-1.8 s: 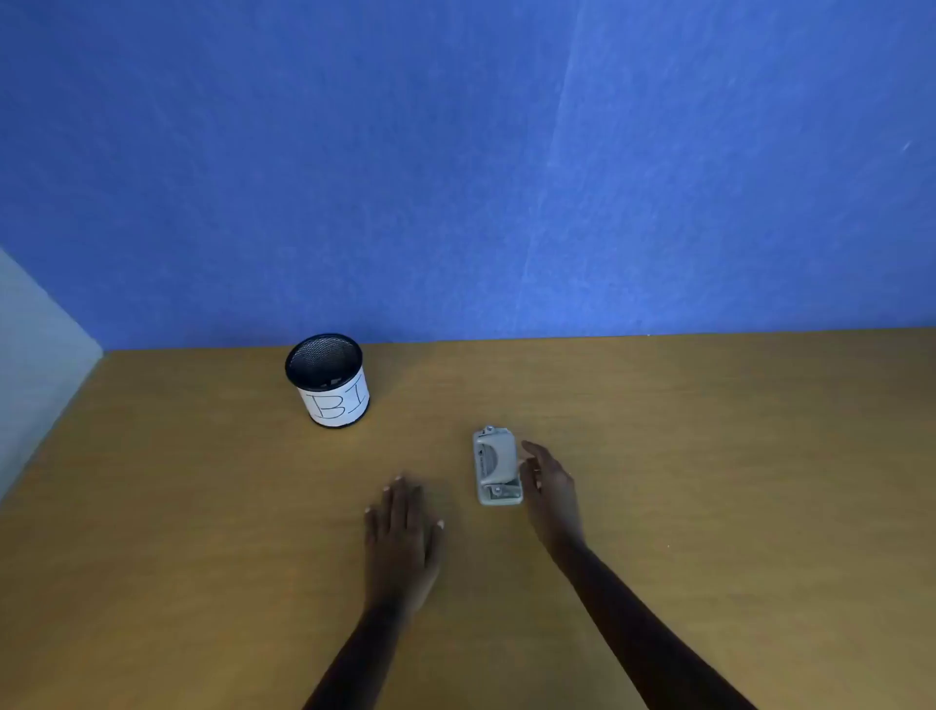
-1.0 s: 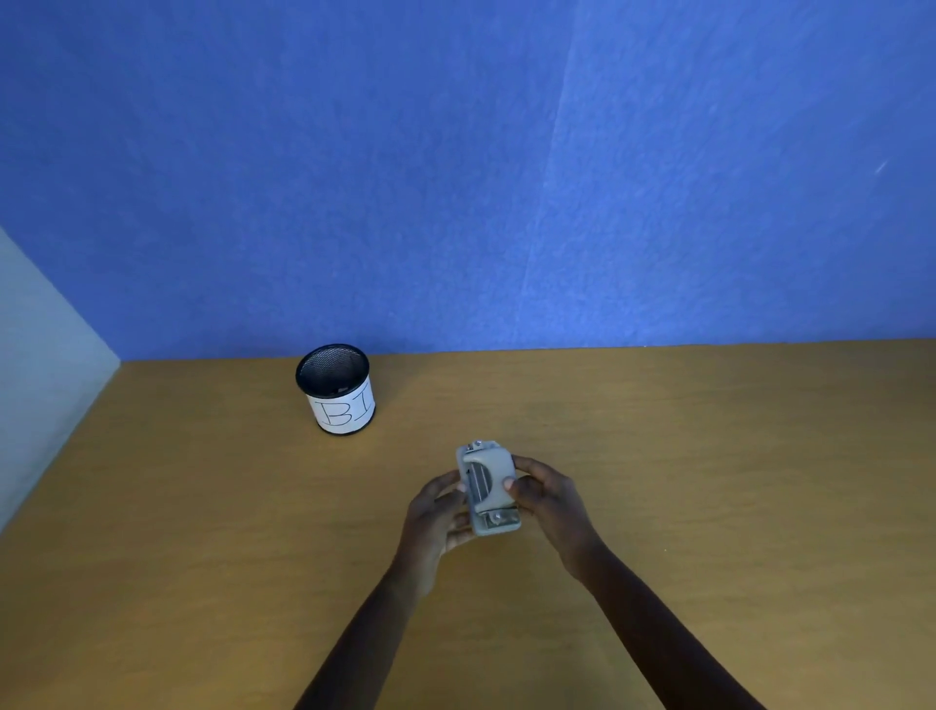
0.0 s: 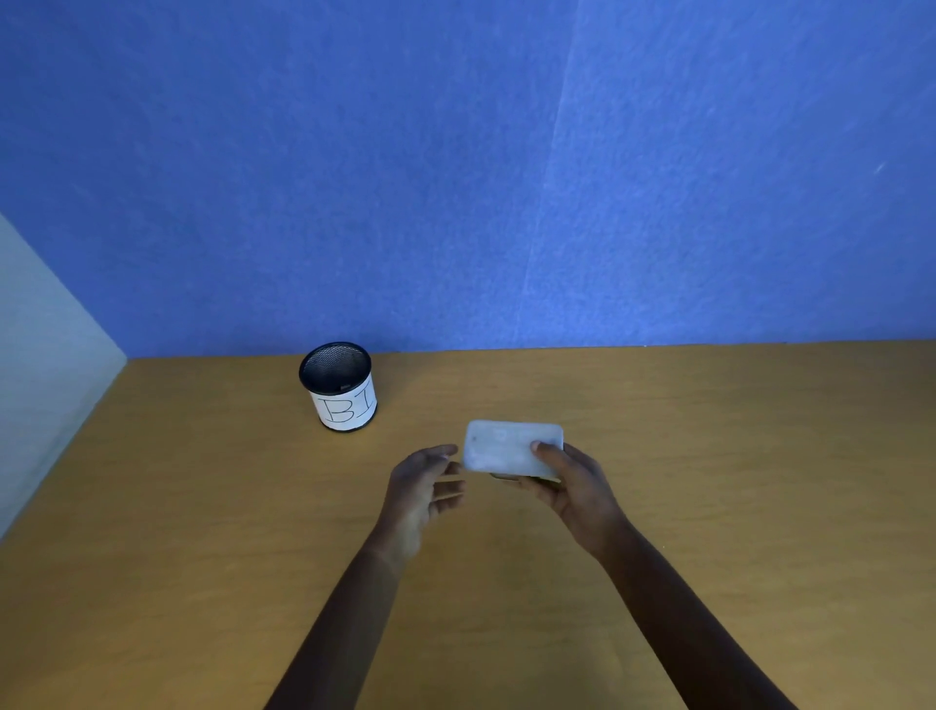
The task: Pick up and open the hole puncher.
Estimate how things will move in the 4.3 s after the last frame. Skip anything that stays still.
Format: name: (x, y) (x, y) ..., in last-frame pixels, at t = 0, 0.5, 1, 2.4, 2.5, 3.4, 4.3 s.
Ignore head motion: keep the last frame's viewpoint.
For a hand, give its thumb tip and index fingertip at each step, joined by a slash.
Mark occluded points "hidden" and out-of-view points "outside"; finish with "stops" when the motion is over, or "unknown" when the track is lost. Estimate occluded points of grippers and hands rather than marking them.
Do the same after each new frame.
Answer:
grey hole puncher: (513, 452) (517, 442) (501, 447) (486, 477) (480, 471) (469, 455) (482, 472)
translucent plastic puncher tray: (512, 448) (516, 443) (492, 454) hidden hidden hidden hidden
left hand: (446, 455)/(462, 450) (464, 452)/(481, 438) (454, 420)/(495, 419) (473, 437)/(510, 444) (465, 433)/(501, 443) (449, 428)/(482, 428) (451, 427)/(474, 444)
right hand: (530, 444)/(518, 442) (540, 446)/(533, 419) (505, 479)/(491, 428) (504, 421)/(495, 443) (505, 426)/(486, 437) (509, 460)/(486, 456) (480, 462)/(478, 462)

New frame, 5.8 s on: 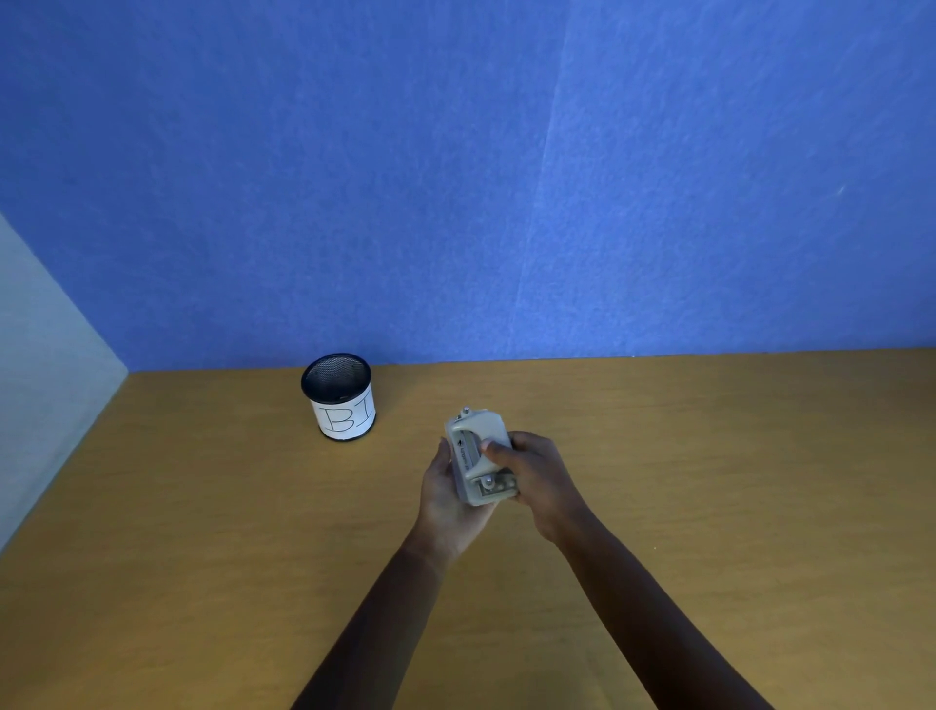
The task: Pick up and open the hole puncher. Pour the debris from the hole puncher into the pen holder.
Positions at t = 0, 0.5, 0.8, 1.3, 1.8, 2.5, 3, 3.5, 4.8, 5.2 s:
grey hole puncher: (481, 457) (488, 447) (499, 439) (524, 431) (536, 427) (527, 487) (527, 493) (529, 474) stops
translucent plastic puncher tray: hidden (459, 466) (465, 458) (473, 454) (470, 456) (453, 476) (458, 478) (462, 468) (427, 419) (383, 396)
left hand: (447, 438)/(495, 431) (441, 432)/(485, 420) (448, 429)/(493, 419) (458, 434)/(496, 426) (446, 432)/(492, 428) (434, 454)/(473, 449) (438, 457)/(477, 453) (444, 446)/(480, 440) (364, 423)/(312, 402) (361, 412)/(288, 394)
right hand: (484, 444)/(476, 451) (497, 432)/(489, 439) (508, 429)/(500, 442) (532, 434)/(512, 442) (550, 422)/(542, 431) (532, 478)/(524, 496) (533, 485)/(526, 500) (542, 464)/(546, 454) (436, 408)/(403, 417) (390, 383)/(364, 392)

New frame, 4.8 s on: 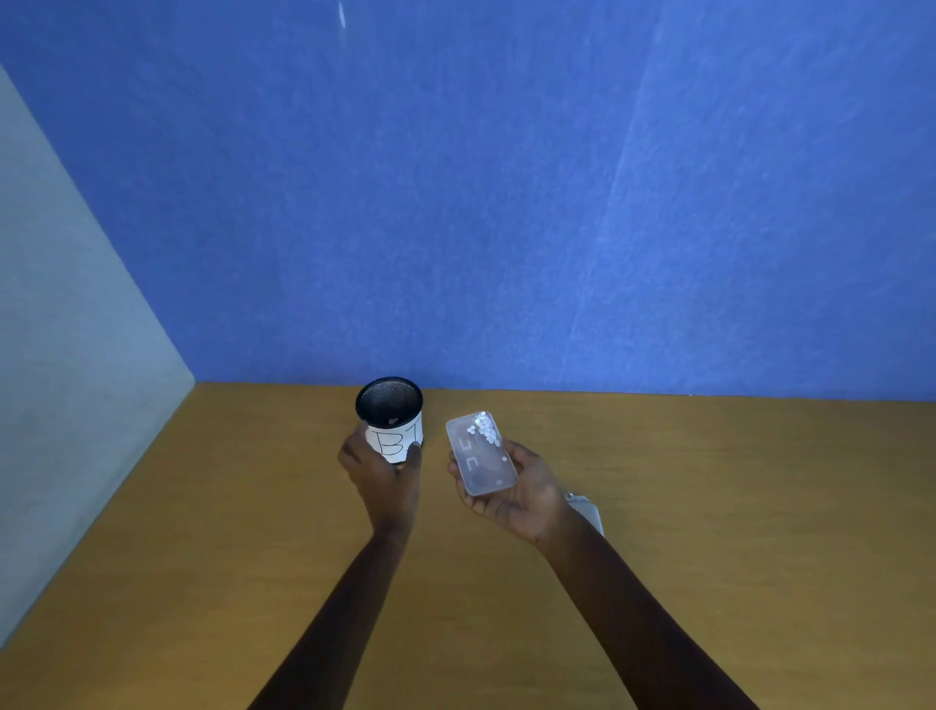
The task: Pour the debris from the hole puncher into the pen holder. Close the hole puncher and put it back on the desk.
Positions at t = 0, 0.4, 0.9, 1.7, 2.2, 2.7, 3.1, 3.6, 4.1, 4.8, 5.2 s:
grey hole puncher: (585, 512) (585, 512) (585, 512) (585, 512) (585, 512) (585, 512) (585, 512) (585, 512) (585, 512) (576, 535) (561, 511)
translucent plastic puncher tray: (481, 452) (437, 425) (427, 418) (382, 385) (388, 390) (411, 390) (406, 382) (444, 399) (491, 488) (505, 511) (501, 516)
left hand: (415, 450)/(366, 426) (411, 437)/(342, 415) (418, 437)/(368, 400) (420, 426)/(367, 400) (417, 429)/(367, 399) (425, 422)/(368, 399) (420, 426)/(370, 399) (415, 439)/(358, 421) (452, 476)/(496, 478) (471, 476)/(521, 477) (494, 469)/(522, 479)
right hand: (490, 441)/(458, 449) (444, 412)/(419, 420) (435, 406)/(414, 414) (397, 383)/(382, 402) (399, 382)/(394, 390) (425, 379)/(408, 388) (421, 366)/(414, 377) (469, 389)/(454, 397) (506, 504)/(492, 494) (583, 520)/(593, 515) (570, 500)/(563, 501)

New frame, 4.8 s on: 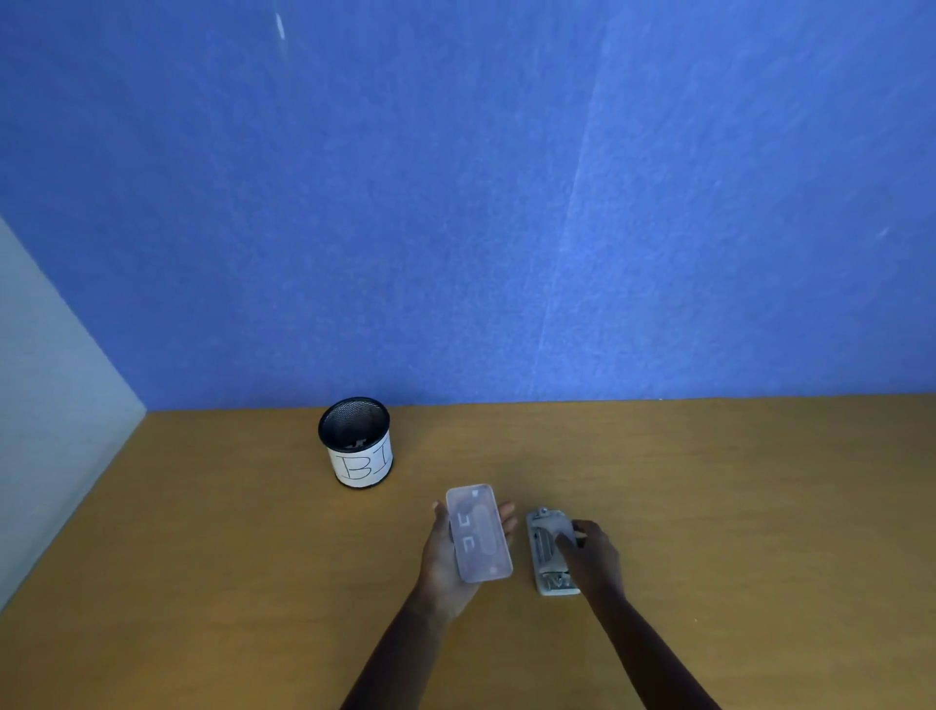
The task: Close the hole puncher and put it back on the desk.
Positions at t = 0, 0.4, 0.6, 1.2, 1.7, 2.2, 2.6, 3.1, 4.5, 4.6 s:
grey hole puncher: (553, 552) (535, 529) (505, 527) (492, 539) (488, 546) (494, 552) (495, 553) (498, 545) (485, 528) (484, 528)
translucent plastic puncher tray: (478, 533) (473, 540) (478, 557) hidden hidden hidden hidden hidden hidden hidden
left hand: (441, 499)/(494, 495) (463, 492)/(495, 498) (470, 487)/(507, 498) (463, 495)/(502, 494) (468, 508)/(494, 515) (483, 514)/(511, 520) (480, 510)/(510, 516) (474, 504)/(503, 508) (457, 497)/(480, 499) (457, 499)/(481, 499)
right hand: (559, 536)/(568, 529) (544, 517)/(537, 518) (517, 511)/(507, 508) (500, 522)/(491, 518) (492, 513)/(490, 537) (513, 514)/(502, 520) (515, 513)/(505, 521) (511, 499)/(512, 508) (516, 551)/(510, 549) (514, 554)/(509, 551)

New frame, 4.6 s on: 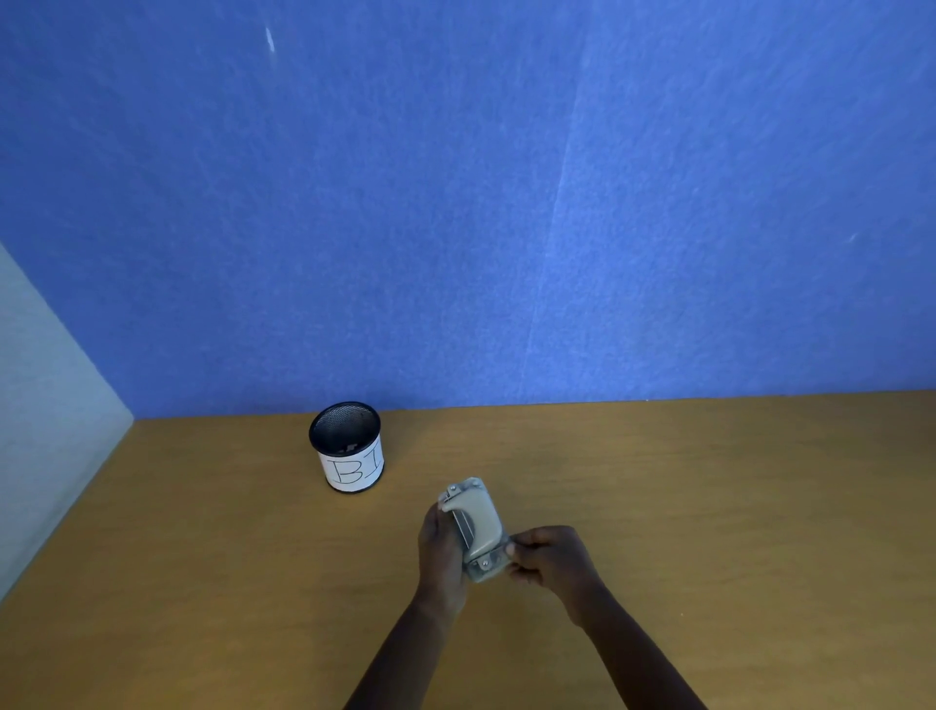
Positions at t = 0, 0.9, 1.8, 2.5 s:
grey hole puncher: (475, 528) (512, 508) (545, 518) (562, 533)
left hand: (449, 500)/(472, 500) (491, 544)/(499, 535) (449, 546)/(449, 520) (442, 549)/(426, 510)
right hand: (505, 554)/(501, 551) (511, 501)/(501, 504) (548, 511)/(552, 517) (569, 530)/(573, 545)

